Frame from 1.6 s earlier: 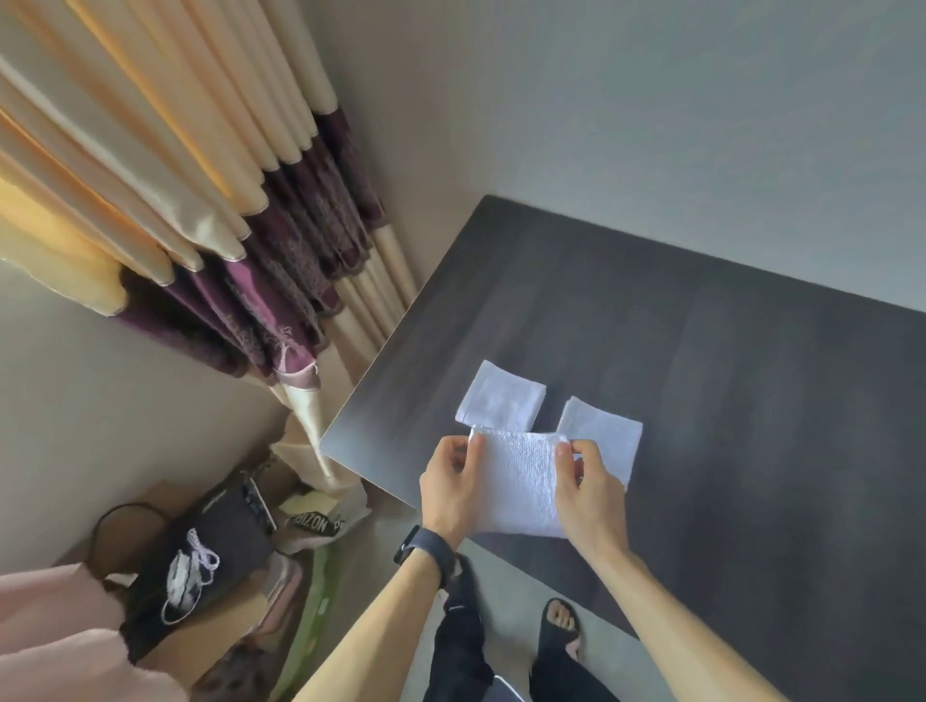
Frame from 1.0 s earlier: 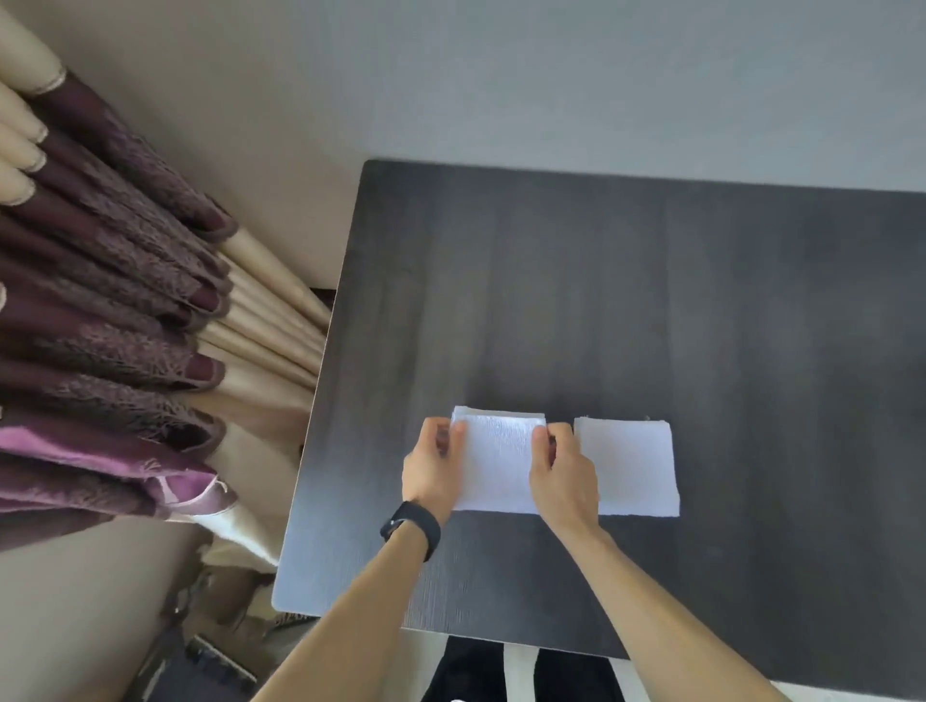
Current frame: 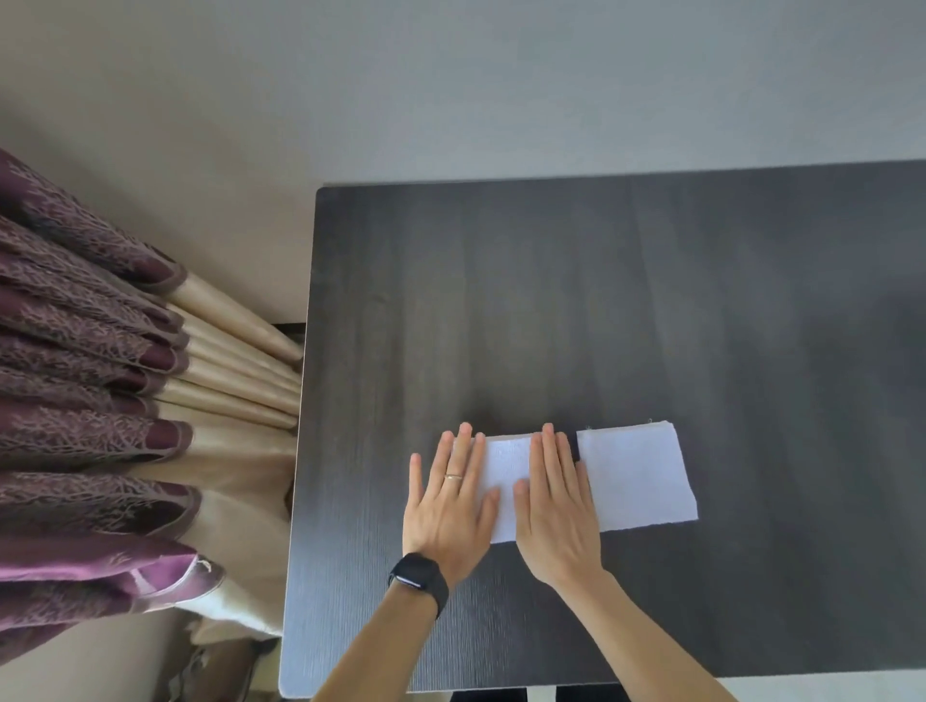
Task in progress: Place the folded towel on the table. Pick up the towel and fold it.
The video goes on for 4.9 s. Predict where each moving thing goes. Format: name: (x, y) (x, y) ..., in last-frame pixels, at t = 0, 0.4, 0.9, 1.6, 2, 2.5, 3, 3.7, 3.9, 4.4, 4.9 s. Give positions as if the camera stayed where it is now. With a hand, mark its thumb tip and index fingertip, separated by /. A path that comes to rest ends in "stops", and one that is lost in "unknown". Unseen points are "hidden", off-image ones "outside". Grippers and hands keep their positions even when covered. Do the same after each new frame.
left hand: (490, 488)/(473, 438) (490, 486)/(473, 434) (674, 565)/(683, 511) unknown
right hand: (531, 477)/(546, 437) (527, 471)/(538, 438) (906, 693)/(891, 635) unknown

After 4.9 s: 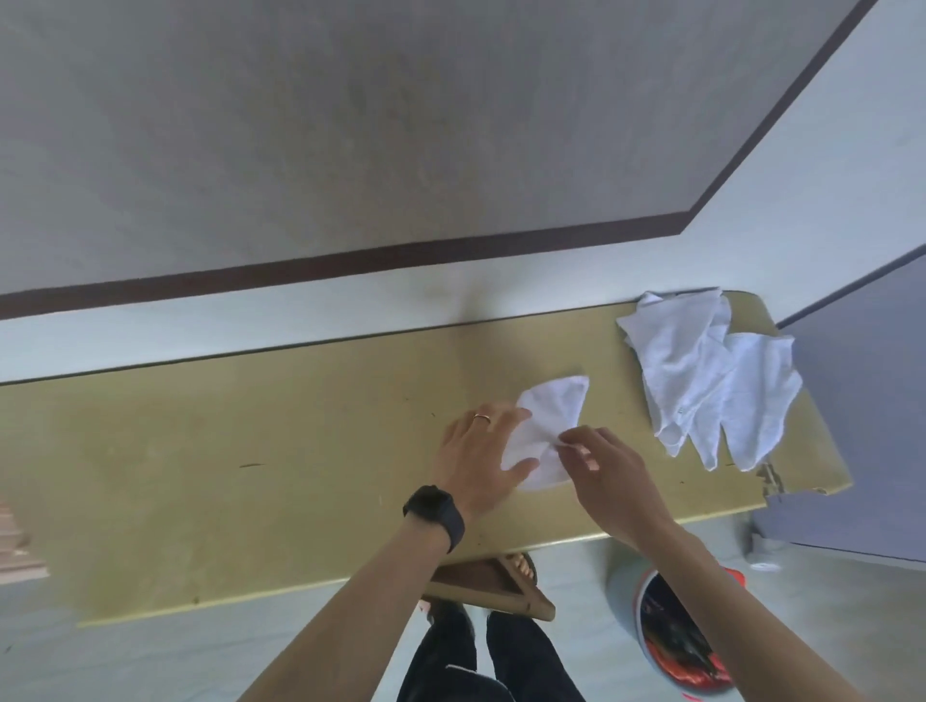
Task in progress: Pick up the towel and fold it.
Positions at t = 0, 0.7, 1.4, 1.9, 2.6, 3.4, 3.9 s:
small white towel: (544, 428) (526, 493) (491, 481) (481, 486) (432, 361) (444, 513) (440, 493)
left hand: (529, 453)/(524, 411) (491, 480)/(496, 469) (422, 469)/(424, 448) (374, 471)/(374, 467) (313, 380)/(319, 380) (372, 548)/(377, 540) (367, 466)/(368, 461)
right hand: (567, 448)/(556, 443) (547, 484)/(536, 485) (536, 467)/(525, 470) (550, 451)/(540, 454) (535, 368)/(530, 361) (529, 527)/(523, 525) (507, 448)/(501, 442)

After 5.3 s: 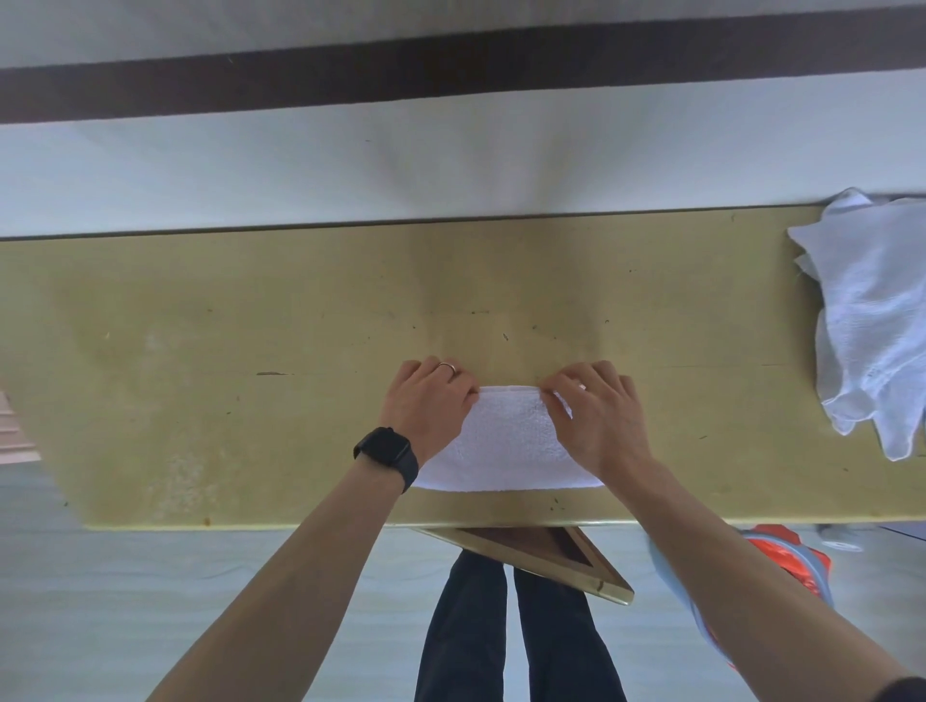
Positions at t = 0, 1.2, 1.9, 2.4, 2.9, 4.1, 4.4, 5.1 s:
small white towel: (509, 439) (504, 431) (509, 431) (499, 392) (497, 426) (492, 373) stops
left hand: (467, 391)/(466, 393) (462, 371)/(463, 374) (453, 432)/(444, 385) (458, 465)/(459, 436) (448, 522)/(478, 510) (447, 332)/(443, 339) (451, 323)/(445, 332) (449, 319)/(452, 320)
right hand: (555, 395)/(552, 393) (565, 395)/(552, 385) (550, 447)/(571, 403) (514, 392)/(518, 347) (552, 515)/(535, 483) (536, 331)/(533, 342) (537, 325)/(539, 340) (535, 331)/(535, 322)

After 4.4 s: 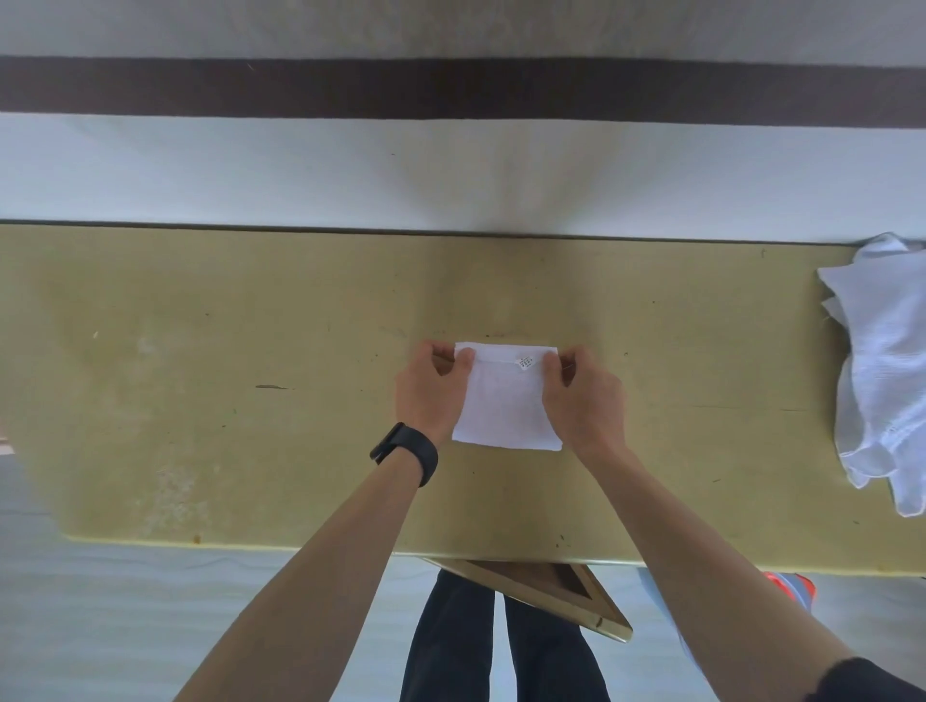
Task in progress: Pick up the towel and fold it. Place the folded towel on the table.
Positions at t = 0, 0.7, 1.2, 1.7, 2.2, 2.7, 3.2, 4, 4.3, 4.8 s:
left hand: (466, 347)/(458, 356) (464, 343)/(466, 342) (473, 361)/(466, 341) (499, 413)/(493, 359) (474, 376)/(451, 372) (482, 391)/(467, 364) unknown
right hand: (556, 355)/(556, 369) (553, 361)/(552, 350) (566, 375)/(570, 363) (519, 408)/(539, 362) (526, 375)/(563, 381) (562, 380)/(562, 368) unknown

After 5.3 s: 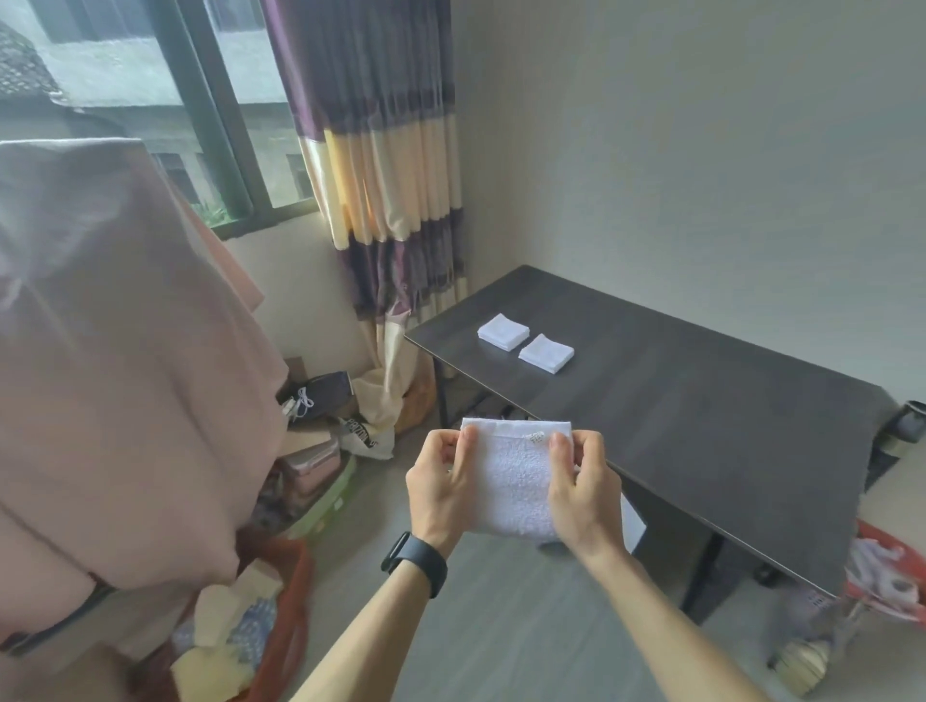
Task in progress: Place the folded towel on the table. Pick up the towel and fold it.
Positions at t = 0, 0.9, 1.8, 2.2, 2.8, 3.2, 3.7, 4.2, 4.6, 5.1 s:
small white towel: (514, 478) (534, 329) (546, 343) (546, 346) (543, 346) (543, 346) hidden hidden hidden hidden
left hand: (470, 427)/(472, 449) (522, 310)/(520, 322) (541, 331)/(533, 337) (543, 348)/(550, 341) (545, 346)/(553, 338) (632, 385)/(643, 391) outside unknown
right hand: (561, 437)/(560, 456) (559, 324)/(557, 334) (568, 344)/(567, 351) (556, 346)/(569, 347) (563, 344)/(574, 343) (654, 406)/(669, 403) outside unknown

